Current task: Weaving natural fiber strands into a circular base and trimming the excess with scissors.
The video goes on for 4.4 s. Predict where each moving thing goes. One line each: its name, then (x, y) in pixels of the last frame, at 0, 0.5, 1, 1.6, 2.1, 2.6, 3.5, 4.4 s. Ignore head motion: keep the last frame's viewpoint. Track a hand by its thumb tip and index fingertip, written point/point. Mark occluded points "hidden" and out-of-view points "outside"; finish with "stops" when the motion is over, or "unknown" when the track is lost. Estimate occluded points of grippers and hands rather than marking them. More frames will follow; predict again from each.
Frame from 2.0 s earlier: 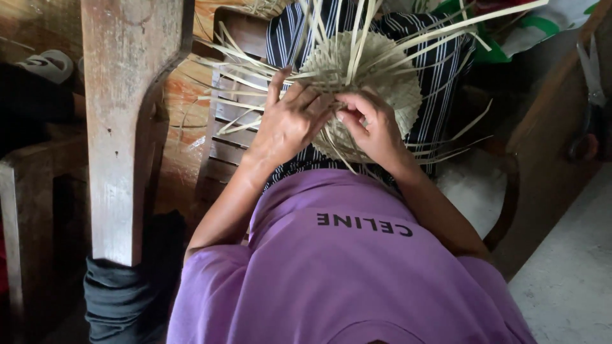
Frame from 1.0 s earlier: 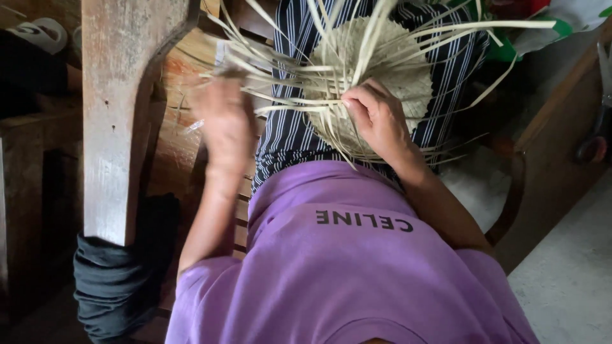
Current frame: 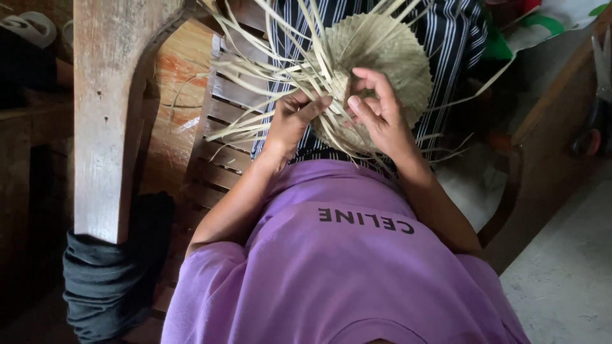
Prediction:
round woven straw piece with loose strands: (367, 78) (365, 69) (362, 62) (361, 63) (367, 65) (365, 67) (359, 65) (365, 67)
left hand: (326, 106)/(326, 105) (374, 94)/(371, 93) (347, 90)/(345, 94) (349, 93)/(349, 93) (362, 94)/(362, 93) (358, 92)/(359, 94) (336, 88)/(346, 86) (346, 92)/(345, 93)
right hand: (352, 98)/(359, 70) (375, 97)/(381, 69) (368, 94)/(385, 53) (371, 88)/(384, 46) (385, 83)/(385, 83) (373, 101)/(369, 83) (351, 87)/(354, 83) (355, 87)/(353, 86)

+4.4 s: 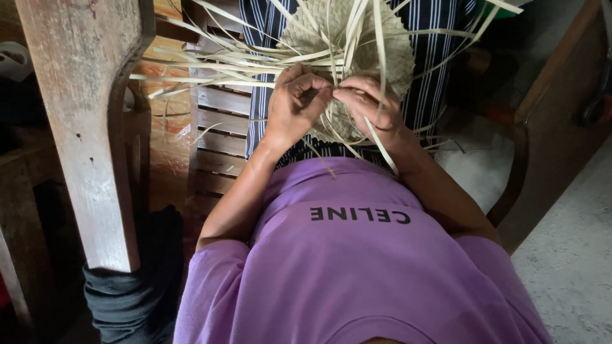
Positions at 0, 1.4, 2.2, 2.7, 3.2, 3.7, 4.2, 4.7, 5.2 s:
left hand: (330, 94)/(329, 94) (345, 102)/(341, 98) (341, 100)/(339, 93) (330, 86)/(332, 97) (326, 94)/(324, 96) (323, 94)/(327, 94) (328, 96)/(330, 98) (340, 99)/(329, 105) (343, 101)/(333, 107)
right hand: (337, 88)/(336, 89) (357, 73)/(346, 59) (344, 84)/(346, 89) (339, 97)/(343, 99) (337, 110)/(339, 108) (336, 111)/(337, 105) (343, 102)/(339, 99) (352, 102)/(349, 105) (340, 77)/(331, 71)

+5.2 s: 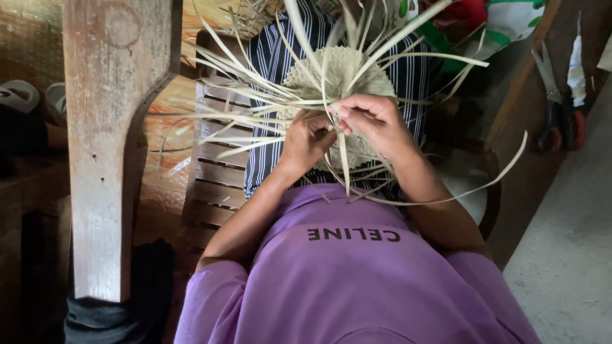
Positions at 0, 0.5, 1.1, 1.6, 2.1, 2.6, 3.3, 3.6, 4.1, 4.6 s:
left hand: (340, 132)/(332, 137) (331, 128)/(330, 130) (332, 127)/(325, 137) (336, 116)/(332, 122) (347, 120)/(336, 129) (347, 117)/(336, 129) (323, 125)/(318, 132) (323, 124)/(320, 130) (331, 130)/(316, 130) (328, 127)/(320, 131)
right hand: (338, 110)/(330, 106) (339, 119)/(336, 108) (342, 121)/(345, 116) (330, 159)/(335, 120) (417, 82)/(427, 65) (513, 72)/(589, 90) (329, 143)/(340, 141) (331, 139)/(340, 147) (329, 143)/(337, 143) (334, 122)/(330, 113)

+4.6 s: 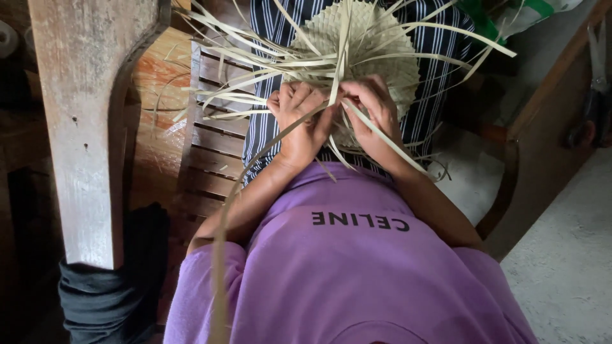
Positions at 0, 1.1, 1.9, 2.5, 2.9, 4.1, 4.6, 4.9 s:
left hand: (339, 101)/(330, 105) (281, 138)/(279, 147) (308, 106)/(307, 103) (305, 111)/(304, 108) (303, 100)/(305, 105) (316, 103)/(322, 108) (325, 105)/(329, 108) (326, 106)/(326, 118)
right hand: (347, 96)/(343, 85) (334, 106)/(340, 82) (332, 111)/(332, 90) (331, 110)/(332, 89) (332, 112)/(333, 88) (335, 110)/(336, 86) (346, 106)/(351, 97) (357, 99)/(363, 87)

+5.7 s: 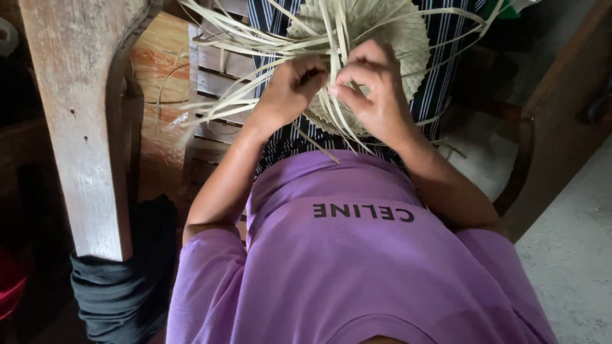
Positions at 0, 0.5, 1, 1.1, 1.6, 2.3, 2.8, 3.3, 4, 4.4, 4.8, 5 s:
round woven straw piece with loose strands: (361, 59) (360, 58) (358, 58) (357, 54) (345, 70) (350, 74) (357, 74) (359, 76) (353, 83) (356, 75) stops
left hand: (324, 79)/(329, 86) (330, 82)/(333, 85) (333, 80)/(336, 82) (330, 78)/(335, 81) (323, 79)/(330, 81) (337, 103)/(331, 96) (335, 96)/(333, 94) (342, 106)/(337, 105) (335, 112)/(327, 119) (344, 102)/(330, 108) (347, 114)/(332, 121) (347, 107)/(334, 112)
right hand: (327, 84)/(342, 87) (332, 89)/(336, 84) (336, 90)/(345, 72) (339, 92)/(342, 75) (336, 86)/(331, 85) (328, 83)/(333, 86) (331, 80)/(336, 75) (337, 91)/(338, 82) (338, 122)/(336, 116) (348, 106)/(345, 108) (349, 97)/(347, 101) (343, 94)/(341, 91)

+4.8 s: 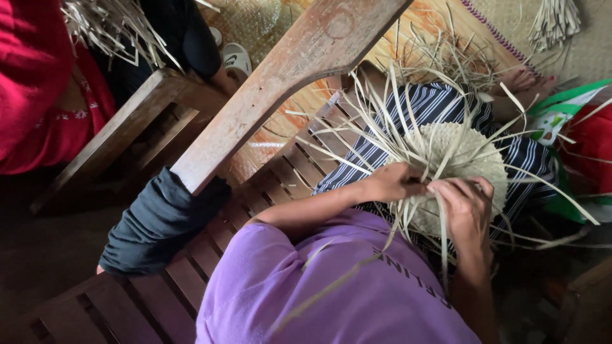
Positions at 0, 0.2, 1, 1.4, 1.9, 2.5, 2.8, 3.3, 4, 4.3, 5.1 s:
left hand: (429, 197)/(413, 197) (430, 194)/(415, 194) (424, 178)/(405, 182) (429, 180)/(428, 183) (424, 175)/(415, 185) (426, 172)/(423, 177) (421, 171)/(426, 179) (435, 174)/(439, 178) (439, 183)/(435, 188) (438, 200)/(436, 200) (438, 197)/(436, 198)
right hand: (434, 189)/(431, 191) (430, 185)/(429, 183) (438, 172)/(437, 173) (431, 170)/(434, 171) (434, 165)/(437, 169) (408, 183)/(424, 171) (420, 162)/(433, 169) (486, 158)/(486, 154) (430, 170)/(431, 175) (429, 165)/(431, 175) (431, 164)/(434, 175)

